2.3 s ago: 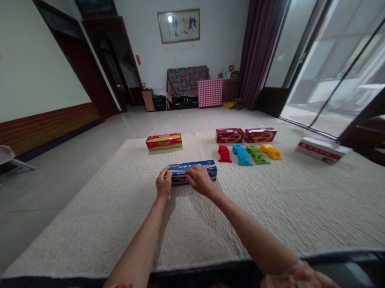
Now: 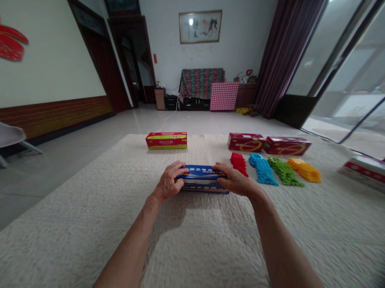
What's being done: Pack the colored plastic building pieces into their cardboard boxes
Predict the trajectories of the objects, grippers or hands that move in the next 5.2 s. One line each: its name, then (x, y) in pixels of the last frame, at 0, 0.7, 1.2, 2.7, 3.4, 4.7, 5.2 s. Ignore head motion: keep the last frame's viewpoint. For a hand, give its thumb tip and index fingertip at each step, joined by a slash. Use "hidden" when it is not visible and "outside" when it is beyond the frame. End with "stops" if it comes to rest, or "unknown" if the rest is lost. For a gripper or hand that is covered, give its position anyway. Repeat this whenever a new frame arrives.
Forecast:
left hand: (180, 180)/(190, 172) (181, 173)/(190, 168) (181, 159)/(182, 153) (180, 152)/(182, 149) (192, 168)/(194, 153) (185, 171)/(193, 163) (167, 163)/(176, 159)
right hand: (220, 180)/(210, 169) (219, 171)/(213, 169) (229, 156)/(228, 155) (213, 166)/(212, 158) (217, 168)/(211, 161) (217, 171)/(214, 166) (216, 172)/(213, 168)

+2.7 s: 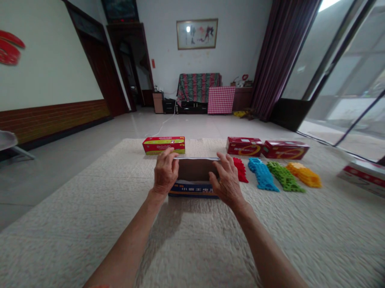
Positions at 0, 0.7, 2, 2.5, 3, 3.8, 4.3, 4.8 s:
blue cardboard box: (195, 181) (198, 181) (197, 182) (193, 183) (193, 182) (197, 174) (199, 169) (201, 169)
left hand: (177, 159)/(180, 156) (190, 175)/(192, 159) (183, 178)/(191, 169) (164, 170)/(173, 165) (169, 173)/(177, 169) (175, 164)/(182, 162) (182, 157)/(185, 156) (183, 157)/(185, 158)
right hand: (212, 173)/(211, 164) (216, 174)/(210, 167) (216, 178)/(212, 172) (215, 179)/(212, 175) (216, 180)/(212, 176) (219, 168)/(215, 168) (218, 162)/(215, 164) (239, 163)/(234, 161)

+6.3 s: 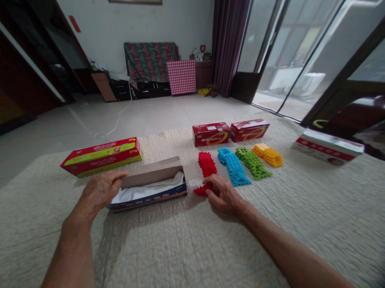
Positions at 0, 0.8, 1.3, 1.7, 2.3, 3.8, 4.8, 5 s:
blue cardboard box: (149, 191) (148, 189) (148, 190) (147, 192) (147, 193) (154, 193) (162, 194) (161, 194)
red triangular building piece: (203, 190) (206, 202) stops
red square window piece: hidden hidden hidden hidden hidden (215, 185) (149, 192) (145, 194)
left hand: (119, 178)/(126, 174) (122, 177)/(128, 173) (121, 180)/(126, 178) (122, 180)/(127, 178) (122, 180)/(127, 177) (115, 185)/(126, 180) (121, 187)/(133, 183) (121, 187)/(133, 183)
right hand: (209, 190)/(205, 188) (210, 179)/(208, 169) (211, 178)/(208, 167) (208, 173)/(202, 154) (212, 175)/(205, 168) (213, 190)/(210, 186) (143, 202)/(141, 191) (137, 204)/(137, 191)

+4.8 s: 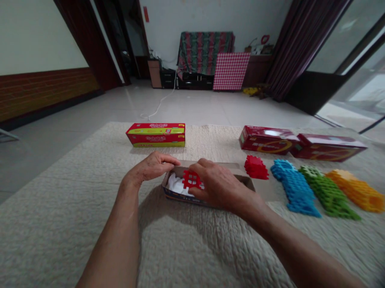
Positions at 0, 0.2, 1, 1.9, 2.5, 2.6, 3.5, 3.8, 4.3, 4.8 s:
blue cardboard box: (208, 187) (208, 188) (204, 187) (201, 188) (200, 187) (200, 187) (205, 187) stops
red square window piece: (193, 181) (189, 181) (185, 187) stops
red square window piece: hidden hidden hidden (262, 182) (268, 188) (270, 192) (270, 196) (284, 177) (210, 184) (210, 184)
right hand: (193, 189)/(192, 177) (187, 188)/(187, 176) (278, 177)/(272, 170) (265, 189)/(261, 180) (281, 184)/(273, 187) (281, 187)/(274, 189) (268, 201)/(268, 196) (281, 185)/(286, 180) (216, 193)/(214, 185) (213, 194)/(211, 184)

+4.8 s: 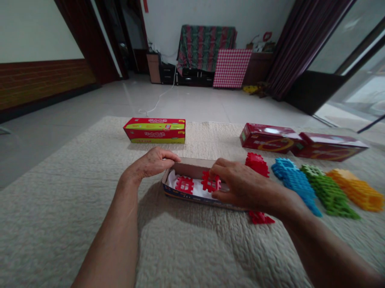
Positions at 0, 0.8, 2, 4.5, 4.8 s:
red square window piece: (211, 182) (206, 189) stops
right hand: (214, 192)/(213, 183) (274, 164)/(268, 164) (274, 175)/(269, 176) (268, 195)/(260, 185) (267, 194)/(262, 186)

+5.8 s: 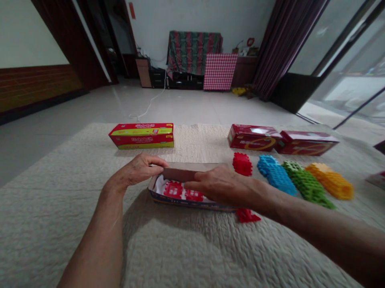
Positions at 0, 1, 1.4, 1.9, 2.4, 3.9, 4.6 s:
blue cardboard box: (194, 190) (195, 191) (195, 192) (195, 192) (192, 188) (181, 188) (178, 187)
red square window piece: (173, 190) (173, 190) (170, 190) (172, 191) (266, 188) (253, 183) (253, 183)
red square window piece: (194, 194) (186, 193) (174, 193) (174, 193) (268, 192) (255, 186) (255, 186)
left hand: (162, 169)/(169, 171) (160, 170)/(169, 170) (160, 170)/(169, 171) (160, 170)/(170, 171) (164, 169)/(168, 169) (159, 171)/(162, 168) (155, 169)/(157, 167)
right hand: (204, 187)/(192, 190) (198, 188)/(191, 193) (178, 182)/(171, 187) (175, 180)/(171, 184) (272, 198)/(259, 180) (252, 211)/(258, 212) (245, 210)/(249, 209)

